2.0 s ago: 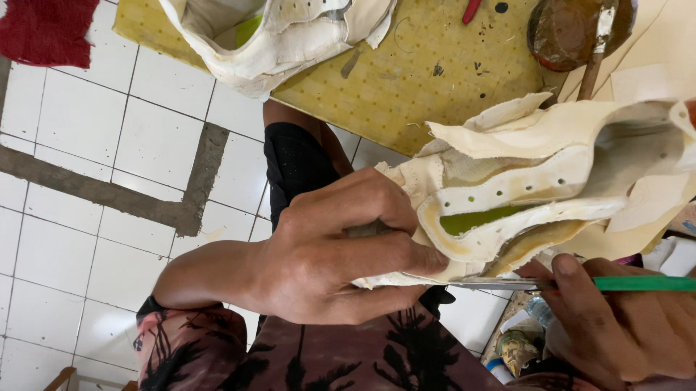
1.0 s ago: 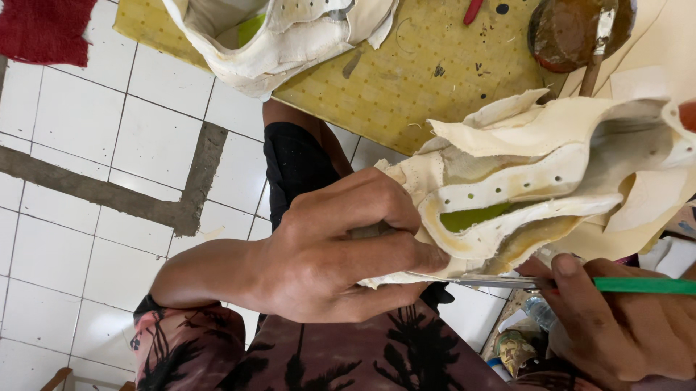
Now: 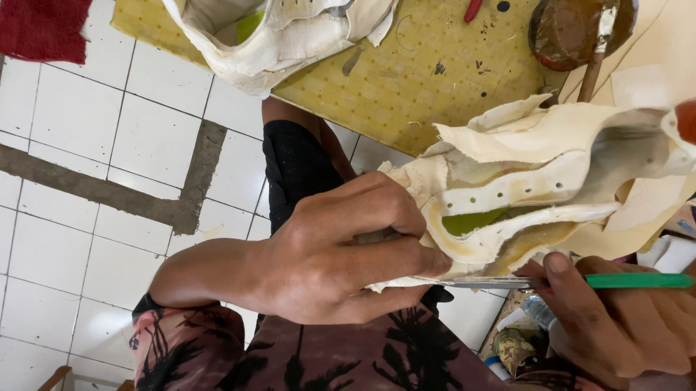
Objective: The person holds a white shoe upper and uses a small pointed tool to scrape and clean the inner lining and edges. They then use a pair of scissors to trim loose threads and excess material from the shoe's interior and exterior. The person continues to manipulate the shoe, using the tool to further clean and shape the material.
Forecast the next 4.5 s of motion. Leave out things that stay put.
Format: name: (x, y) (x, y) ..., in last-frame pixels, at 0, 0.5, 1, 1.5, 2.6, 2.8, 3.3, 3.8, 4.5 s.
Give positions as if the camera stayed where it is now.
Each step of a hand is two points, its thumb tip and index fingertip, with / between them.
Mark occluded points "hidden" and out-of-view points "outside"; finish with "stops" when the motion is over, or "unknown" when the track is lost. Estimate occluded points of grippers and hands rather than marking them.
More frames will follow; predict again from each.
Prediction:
white shoe upper with green insole: (525, 190) (523, 188) (524, 189) (522, 187) (526, 194) (529, 159) (518, 127) (492, 120) (425, 148)
scissors with red and green handles: (538, 283) (539, 288) (536, 283) (533, 281) (531, 283) (599, 256) (539, 192) (538, 162) (576, 149)
left hand: (439, 296)/(440, 267) (438, 294)/(439, 268) (442, 298)/(441, 267) (442, 292)/(438, 266) (441, 296)/(442, 269) (440, 275)/(441, 248) (442, 244)/(432, 238) (444, 197)/(427, 146) (461, 214)/(448, 212)
right hand: (532, 288)/(548, 259) (540, 300)/(551, 262) (536, 284)/(551, 255) (537, 288)/(547, 251) (542, 288)/(544, 259) (556, 269)/(574, 222) (494, 200)/(490, 173) (494, 172)/(540, 115) (551, 164)/(569, 125)

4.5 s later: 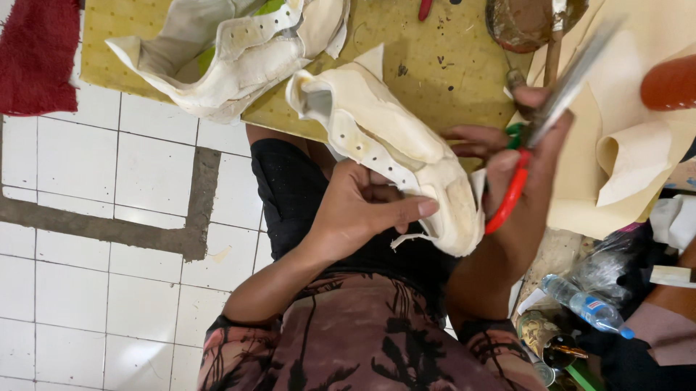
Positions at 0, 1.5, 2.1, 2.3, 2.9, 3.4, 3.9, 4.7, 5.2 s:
white shoe upper with green insole: (389, 152) (372, 184) (380, 185) (383, 185) (394, 148) (396, 156) (426, 165) (430, 174) (428, 175)
scissors with red and green handles: (531, 135) (566, 248) (568, 240) (569, 243) (498, 214) (492, 224) (456, 254) (460, 256) (465, 266)
left hand: (433, 213)/(422, 211) (451, 230)/(481, 194) (427, 216)/(401, 273) (435, 219)/(416, 259) (399, 166)/(407, 217) (394, 178)/(405, 154) (419, 194)/(443, 181) (432, 215)/(455, 259) (433, 215)/(452, 269)
right hand: (506, 153)/(522, 111) (490, 224)/(525, 214) (490, 214)/(537, 203) (489, 212)/(538, 202) (449, 191)/(566, 171) (470, 259)/(507, 196) (471, 303)/(426, 263) (465, 306)/(433, 271) (465, 289)/(443, 274)

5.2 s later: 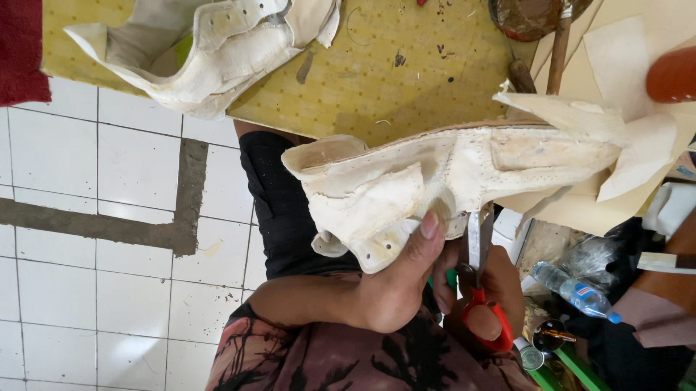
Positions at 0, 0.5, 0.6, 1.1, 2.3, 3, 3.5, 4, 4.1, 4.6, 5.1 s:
white shoe upper with green insole: (433, 177) (435, 178) (435, 178) (438, 179) (438, 181) (446, 188) (449, 187) (445, 186) (445, 186) (447, 190) (451, 194)
left hand: (439, 222)/(458, 277) (435, 221)/(466, 209) (437, 223)/(467, 248) (436, 225)/(470, 216) (435, 228)/(467, 258) (443, 233)/(500, 234) (448, 236)/(476, 273) (446, 242)/(470, 293) (447, 242)/(469, 291) (454, 246)/(454, 294) (457, 249)/(439, 289)
right hand: (474, 302)/(447, 279) (456, 283)/(448, 284) (482, 303)/(446, 280) (468, 288)/(447, 290) (479, 288)/(446, 292) (495, 343)/(446, 301) (479, 336)/(442, 285) (469, 324)/(453, 288) (469, 327)/(454, 287) (487, 338)/(452, 293) (495, 340)/(460, 315)

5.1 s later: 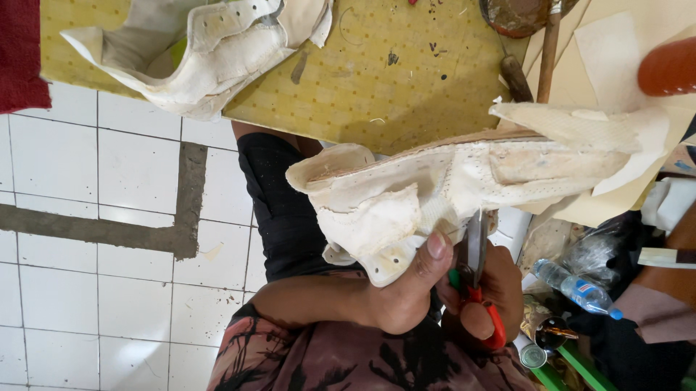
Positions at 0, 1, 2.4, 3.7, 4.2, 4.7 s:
white shoe upper with green insole: (442, 189) (444, 190) (441, 184) (423, 169) (352, 156) (351, 135)
scissors with red and green handles: (471, 276) (473, 278) (475, 280) (497, 294) (509, 264) (527, 270)
left hand: (448, 242)/(433, 283) (452, 245)/(488, 263) (442, 240)/(444, 273) (434, 226)/(460, 200) (439, 237)/(374, 252) (432, 250)/(434, 224)
right hand: (486, 331)/(455, 309) (486, 325)/(451, 285) (503, 335)/(463, 318) (493, 340)/(462, 292) (478, 290)/(509, 228) (494, 301)/(558, 287)

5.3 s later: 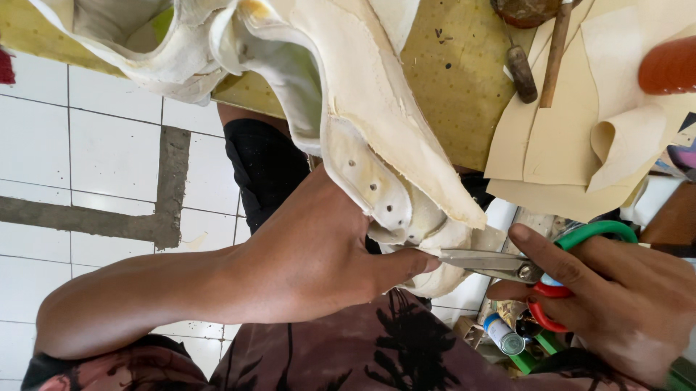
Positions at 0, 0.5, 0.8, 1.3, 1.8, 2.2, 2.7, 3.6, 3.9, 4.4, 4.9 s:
white shoe upper with green insole: (370, 130) (367, 131) (367, 131) (364, 132) (371, 138) (380, 145) (376, 134) (365, 148) (359, 157) (363, 163) (374, 159)
scissors with red and green handles: (525, 270) (518, 272) (517, 271) (517, 273) (512, 275) (516, 277) (511, 273) (510, 261) (508, 263) (513, 271) (519, 269)
left hand: (428, 258)/(442, 245) (425, 258)/(444, 245) (421, 259)/(440, 245) (423, 259)/(449, 241) (425, 270)/(443, 256) (425, 280)/(443, 259) (421, 269)/(433, 251) (427, 268)/(439, 242) (427, 275)/(436, 251) (432, 287)/(446, 257) (435, 286)/(452, 253)
right hand: (503, 307)/(514, 235) (498, 307)/(507, 235) (499, 304)/(508, 234) (495, 307)/(509, 236) (496, 304)/(512, 241) (493, 299)/(504, 238) (486, 296)/(502, 239) (484, 291)/(496, 225) (478, 285)/(499, 223) (490, 297)/(503, 230) (487, 292)/(508, 227)

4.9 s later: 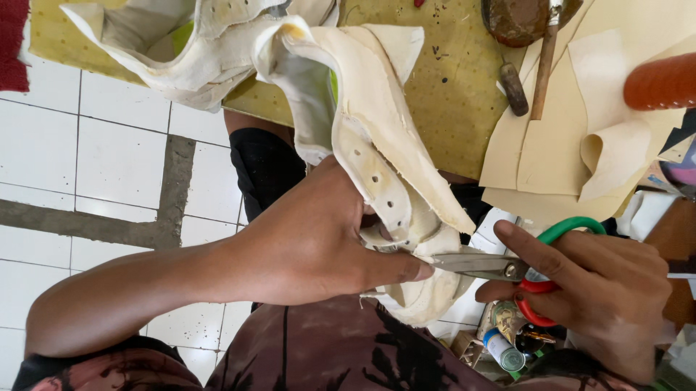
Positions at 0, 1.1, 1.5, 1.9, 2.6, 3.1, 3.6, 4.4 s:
white shoe upper with green insole: (375, 159) (377, 161) (377, 159) (380, 157) (377, 157) (379, 157) (383, 159) (388, 165)
left hand: (431, 275)/(447, 246) (430, 278)/(443, 250) (425, 274)/(430, 256) (422, 276)/(416, 256) (416, 272)/(411, 253) (417, 271)/(399, 263) (415, 278)/(394, 266) (421, 286)/(390, 272)
right hand: (482, 292)/(502, 229) (477, 288)/(502, 227) (483, 287)/(498, 226) (480, 288)/(495, 228) (472, 280)/(494, 226) (474, 279)/(498, 224) (475, 276)/(499, 226) (480, 284)/(493, 227)

